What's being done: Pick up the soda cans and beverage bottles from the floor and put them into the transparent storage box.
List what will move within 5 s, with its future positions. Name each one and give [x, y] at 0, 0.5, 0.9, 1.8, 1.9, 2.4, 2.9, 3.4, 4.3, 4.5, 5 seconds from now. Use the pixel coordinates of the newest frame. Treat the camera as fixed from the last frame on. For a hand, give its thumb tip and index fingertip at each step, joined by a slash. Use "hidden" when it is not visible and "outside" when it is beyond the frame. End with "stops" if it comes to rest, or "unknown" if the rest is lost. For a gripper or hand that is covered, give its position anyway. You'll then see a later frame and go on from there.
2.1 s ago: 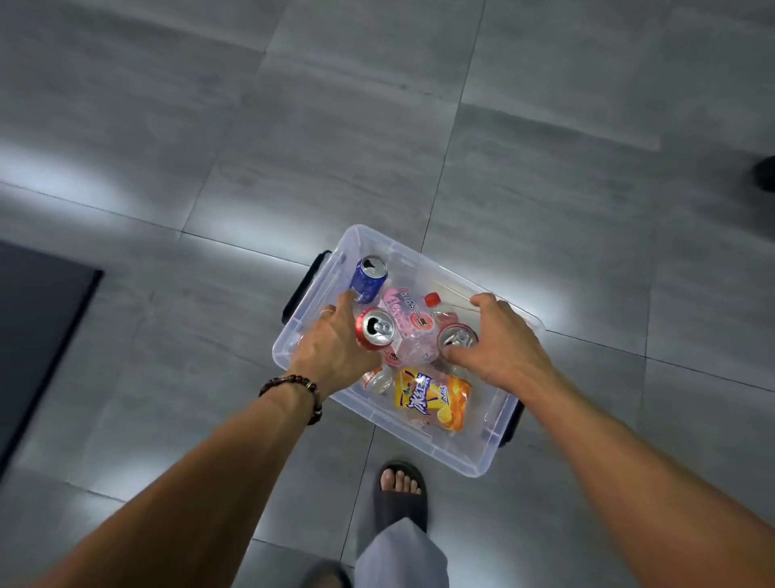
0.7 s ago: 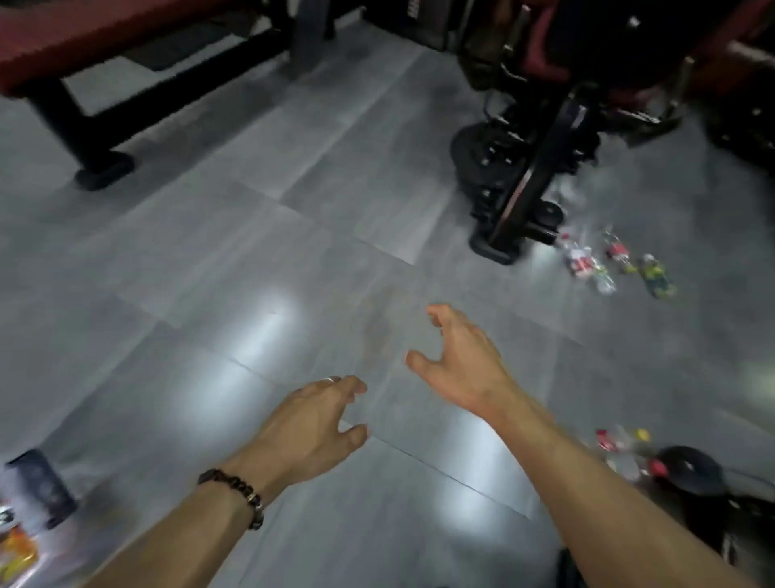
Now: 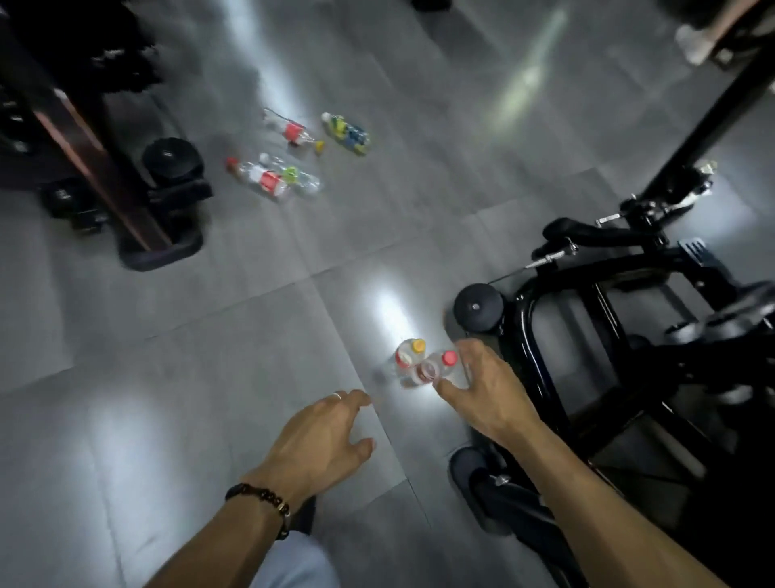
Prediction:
clear bottle with yellow cap and red label: [409, 355] [409, 355] [419, 348] [281, 403] [242, 447] outside hidden outside outside outside hidden
red-capped mineral water bottle: [434, 367] [434, 367] [442, 360] [326, 335] [292, 357] outside hidden outside outside stops
left hand: [373, 433]/[370, 389] [422, 367]/[422, 325] [422, 354]/[424, 336] [297, 397]/[270, 375] [253, 447]/[217, 422] outside unknown
right hand: [434, 377]/[451, 353] [443, 367]/[469, 350] [435, 364]/[449, 349] [318, 347]/[314, 318] [278, 377]/[272, 342] outside unknown

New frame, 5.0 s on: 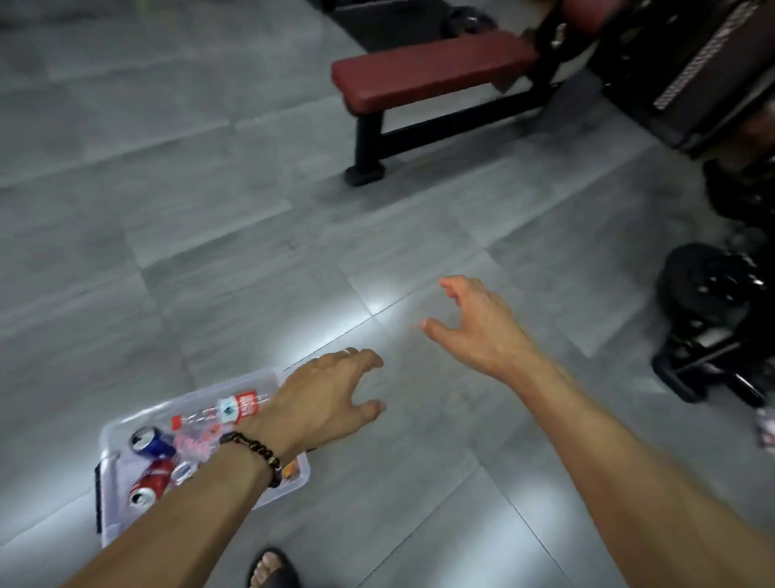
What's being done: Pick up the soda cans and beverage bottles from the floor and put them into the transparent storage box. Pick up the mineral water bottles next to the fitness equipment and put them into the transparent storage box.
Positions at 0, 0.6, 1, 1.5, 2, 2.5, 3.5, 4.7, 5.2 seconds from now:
red-capped mineral water bottle: outside outside outside outside outside outside outside outside [545, 442]
clear bottle with white cap and green label: outside outside outside outside outside outside outside outside [530, 367]
left hand: [389, 394]/[388, 351] outside outside outside outside outside outside outside [587, 443]/[512, 434]
right hand: [421, 320]/[440, 278] outside outside outside outside outside outside outside [540, 385]/[511, 351]

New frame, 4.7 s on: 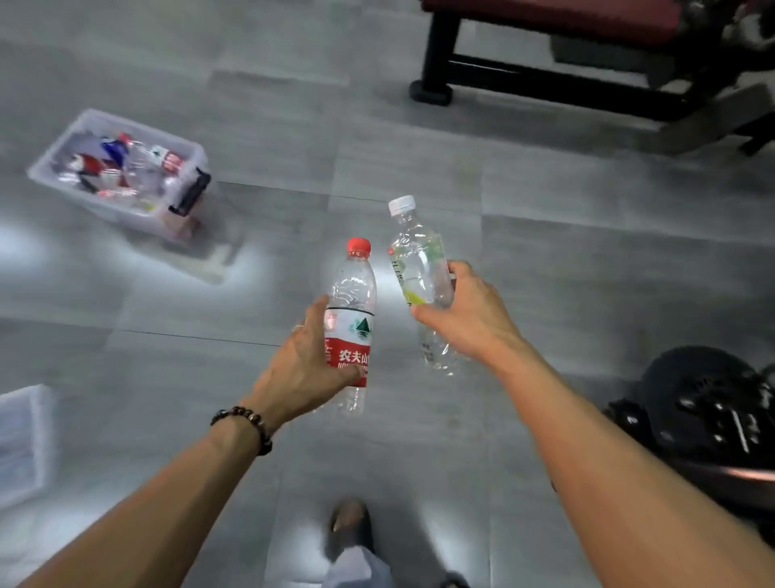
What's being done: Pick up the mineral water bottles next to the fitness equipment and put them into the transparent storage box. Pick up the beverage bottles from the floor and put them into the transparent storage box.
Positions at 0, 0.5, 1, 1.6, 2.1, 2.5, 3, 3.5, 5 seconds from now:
red-capped mineral water bottle: [349, 330] [158, 173] [83, 126] [102, 162] [87, 149] [87, 149] hidden hidden hidden
clear bottle with white cap and green label: [425, 285] [205, 127] [100, 89] [131, 157] [109, 129] [109, 129] hidden hidden hidden
left hand: [365, 375]/[342, 298] [183, 195]/[150, 158] [103, 131]/[68, 118] [121, 164]/[97, 165] [97, 125]/[100, 125] [131, 1]/outside outside [663, 174]/[721, 196] outside
right hand: [409, 306]/[434, 270] [197, 140]/[219, 122] [95, 99]/[110, 87] [127, 164]/[141, 152] [107, 90]/[126, 83] outside outside outside outside

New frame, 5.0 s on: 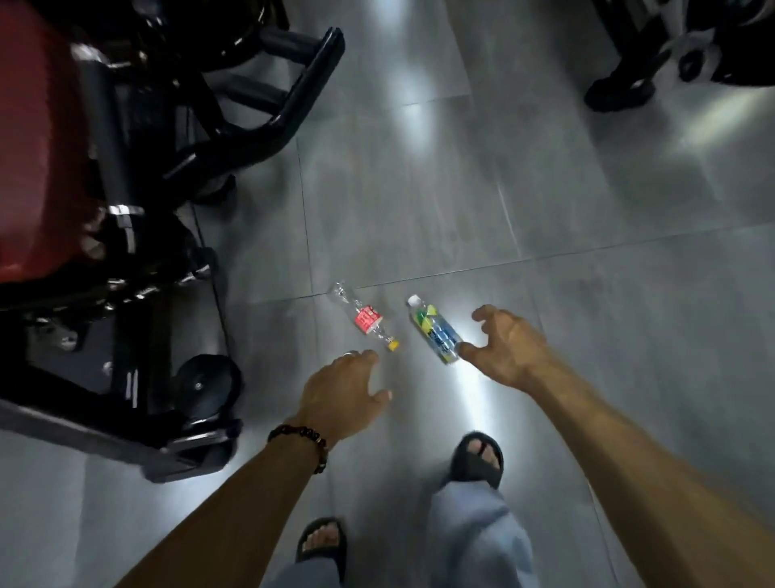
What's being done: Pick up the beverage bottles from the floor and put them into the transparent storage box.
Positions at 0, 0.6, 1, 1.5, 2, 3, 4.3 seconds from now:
empty cola bottle with yellow cap: [366, 318] [366, 314] [365, 344] [303, 392] outside hidden outside
lemon drink bottle with white cap: [436, 330] [425, 326] [429, 318] [357, 269] outside hidden outside
left hand: [390, 389]/[378, 359] [359, 329]/[374, 301] [367, 357]/[365, 330] [323, 412]/[283, 375] outside unknown
right hand: [456, 344]/[472, 316] [414, 333]/[427, 310] [412, 321]/[425, 295] [335, 289]/[328, 231] outside unknown

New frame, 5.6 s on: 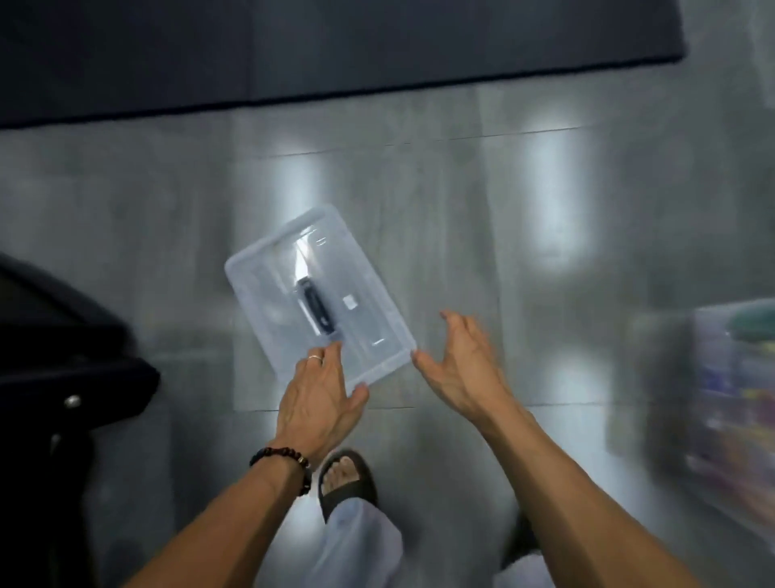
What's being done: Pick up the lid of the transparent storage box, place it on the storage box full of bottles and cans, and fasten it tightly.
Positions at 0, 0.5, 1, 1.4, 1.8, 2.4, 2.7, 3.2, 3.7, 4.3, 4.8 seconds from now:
transparent lid with black handle: [317, 304] [320, 308] [346, 293] [505, 304] outside outside outside outside outside outside outside
left hand: [365, 376]/[338, 334] [297, 336]/[252, 327] [315, 318]/[260, 300] [469, 317]/[409, 266] outside/[748, 340] outside outside outside outside outside outside
right hand: [415, 347]/[442, 313] [334, 297]/[352, 271] [369, 285]/[402, 250] [561, 317]/[639, 297] outside outside outside outside outside outside outside

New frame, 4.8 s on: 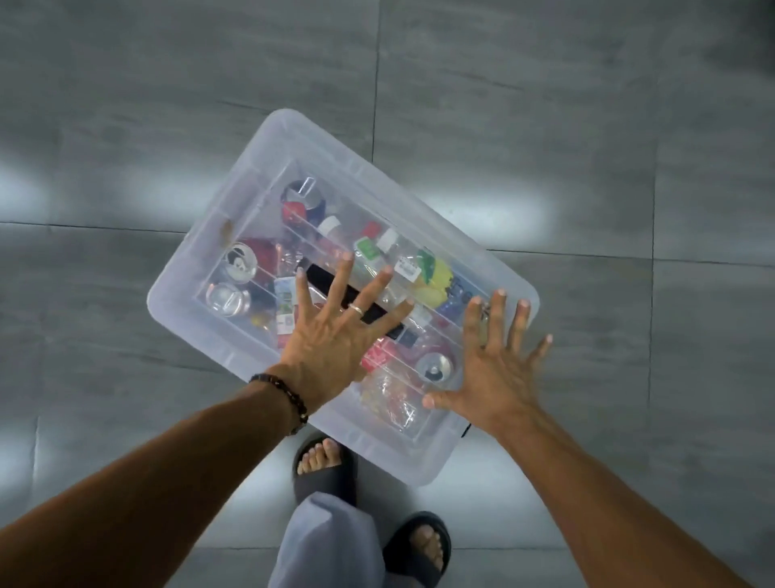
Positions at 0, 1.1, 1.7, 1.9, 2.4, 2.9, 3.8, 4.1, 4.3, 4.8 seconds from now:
left hand: [375, 375]/[406, 289] [381, 411]/[423, 299] [379, 410]/[424, 298] [383, 410]/[425, 298] [382, 410]/[424, 298] [382, 409]/[424, 298] [382, 412]/[422, 296] [382, 408]/[406, 284] [381, 399]/[368, 276] [352, 368]/[298, 255]
right hand: [418, 393]/[480, 294] [467, 378]/[475, 392] [464, 389]/[475, 425] [469, 384]/[475, 411] [443, 421]/[479, 418] [443, 409]/[467, 440] [473, 393]/[507, 429] [443, 249]/[459, 221] [397, 264]/[380, 198] [294, 228]/[256, 151]

